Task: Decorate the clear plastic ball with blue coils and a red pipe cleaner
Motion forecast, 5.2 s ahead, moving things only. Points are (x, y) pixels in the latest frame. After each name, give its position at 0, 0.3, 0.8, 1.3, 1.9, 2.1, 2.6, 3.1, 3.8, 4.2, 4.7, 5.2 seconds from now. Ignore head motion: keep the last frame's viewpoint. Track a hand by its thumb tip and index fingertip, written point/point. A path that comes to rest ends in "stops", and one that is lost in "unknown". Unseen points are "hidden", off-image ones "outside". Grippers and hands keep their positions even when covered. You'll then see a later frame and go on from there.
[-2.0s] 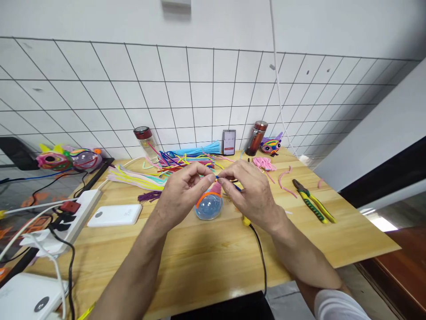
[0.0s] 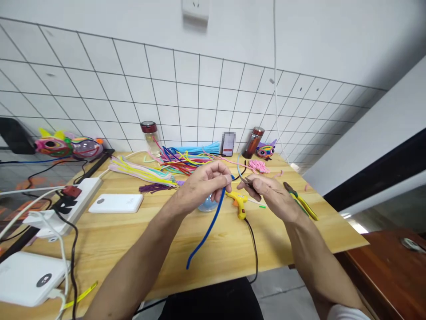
blue pipe cleaner: (213, 222) (204, 217) (208, 214) (208, 214) (200, 220) (199, 219) (195, 217) (210, 199) (210, 199) (207, 202) (207, 204) (210, 209)
small black thread snips: (248, 183) (238, 178) (235, 177) (234, 177) (232, 175) (231, 175) (235, 172) (231, 174) stops
left hand: (237, 179)/(228, 178) (225, 167)/(218, 167) (229, 169)/(221, 170) (229, 171)/(224, 173) (229, 171)/(224, 171) (228, 171)/(223, 171) (229, 172)/(222, 170) (224, 168)/(223, 169) (228, 171)/(225, 173) (227, 172)/(225, 173) stops
right hand: (253, 179)/(237, 191) (239, 173)/(225, 187) (237, 172)/(227, 187) (235, 173)/(228, 188) (234, 173)/(231, 182) (233, 174)/(231, 181) (231, 174)/(231, 179) (235, 172)/(228, 183) (235, 172)/(229, 185) (235, 174)/(229, 184) (234, 175)/(233, 182) (231, 173)/(233, 181)

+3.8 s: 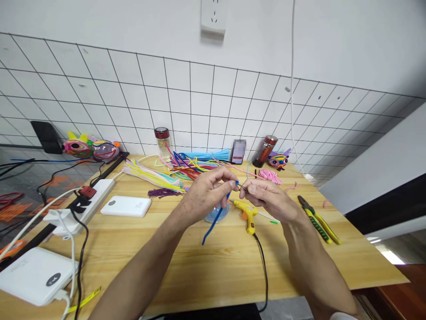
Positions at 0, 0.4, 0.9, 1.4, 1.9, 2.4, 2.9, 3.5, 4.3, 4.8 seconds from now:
blue pipe cleaner: (218, 214) (215, 216) (216, 219) (219, 225) (222, 219) (220, 220) (222, 222) (221, 227) (227, 241) (224, 231)

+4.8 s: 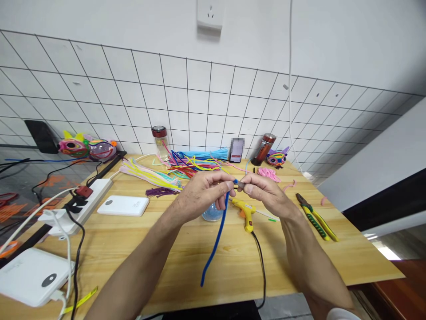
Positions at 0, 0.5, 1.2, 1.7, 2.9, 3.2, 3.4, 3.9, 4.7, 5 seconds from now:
blue pipe cleaner: (220, 229) (220, 225) (218, 225) (229, 233) (213, 206) (218, 213) (213, 224) (211, 239) (216, 233) (214, 225)
left hand: (236, 185)/(234, 192) (235, 185)/(235, 191) (236, 187)/(235, 193) (240, 188)/(234, 190) (233, 186)/(233, 191) (234, 187)/(232, 190) (233, 189)/(232, 190) (240, 192)/(232, 188) (244, 193)/(234, 187) (244, 191)/(235, 184)
right hand: (243, 186)/(239, 192) (239, 193)/(236, 194) (238, 189)/(238, 195) (237, 186)/(236, 191) (238, 190)/(236, 196) (236, 188)/(235, 193) (236, 189)/(233, 191) (236, 188)/(234, 191) (238, 185)/(233, 185) (239, 183)/(231, 177)

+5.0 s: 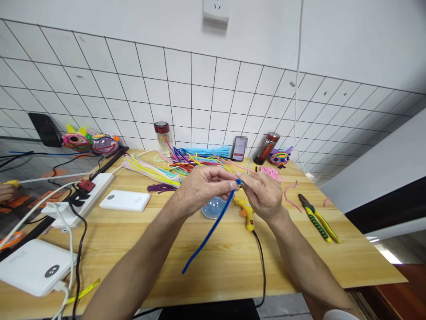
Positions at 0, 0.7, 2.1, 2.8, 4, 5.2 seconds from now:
blue pipe cleaner: (216, 223) (218, 222) (216, 212) (213, 213) (213, 218) (211, 217)
left hand: (248, 190)/(238, 182) (243, 188)/(236, 181) (236, 182)/(234, 183) stops

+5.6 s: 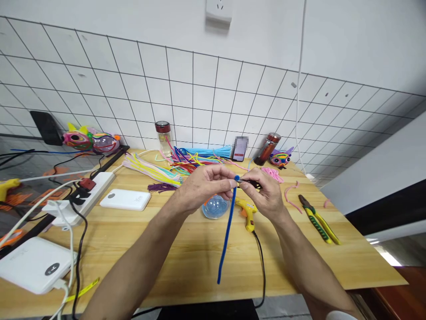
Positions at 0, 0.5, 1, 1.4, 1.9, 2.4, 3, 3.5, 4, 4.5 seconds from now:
blue pipe cleaner: (228, 227) (213, 226) (231, 220) (226, 227) (212, 236) (230, 230) (231, 227) (248, 203) (214, 218) (230, 207)
small black thread snips: (249, 183) (255, 178) (265, 197) hidden hidden hidden hidden hidden hidden hidden
left hand: (244, 186)/(235, 182) (235, 182)/(237, 176) (243, 194)/(239, 195) (238, 202)/(240, 209) (239, 206)/(240, 211) (249, 201)/(246, 205) (252, 200)/(248, 201) (242, 204)/(243, 211) (234, 187)/(235, 192) (240, 183)/(236, 182)
right hand: (240, 182)/(239, 184) (246, 178)/(243, 174) (261, 195)/(260, 195) (252, 201)/(250, 205) (253, 207)/(252, 212) (255, 202)/(255, 205) (253, 196)/(254, 199) (258, 204)/(254, 205) (241, 187)/(245, 192) (238, 179)/(241, 181)

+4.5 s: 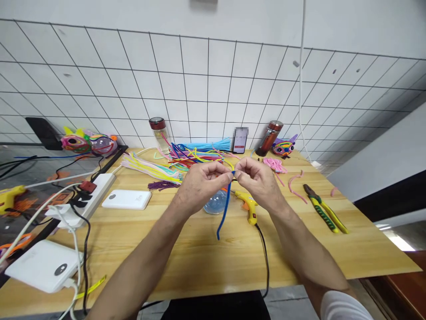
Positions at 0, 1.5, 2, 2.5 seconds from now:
blue pipe cleaner: (227, 204) (223, 205) (227, 198) (230, 183)
left hand: (236, 178)/(233, 177) (234, 179)/(232, 181) (238, 175)/(232, 174) (226, 185)/(226, 190)

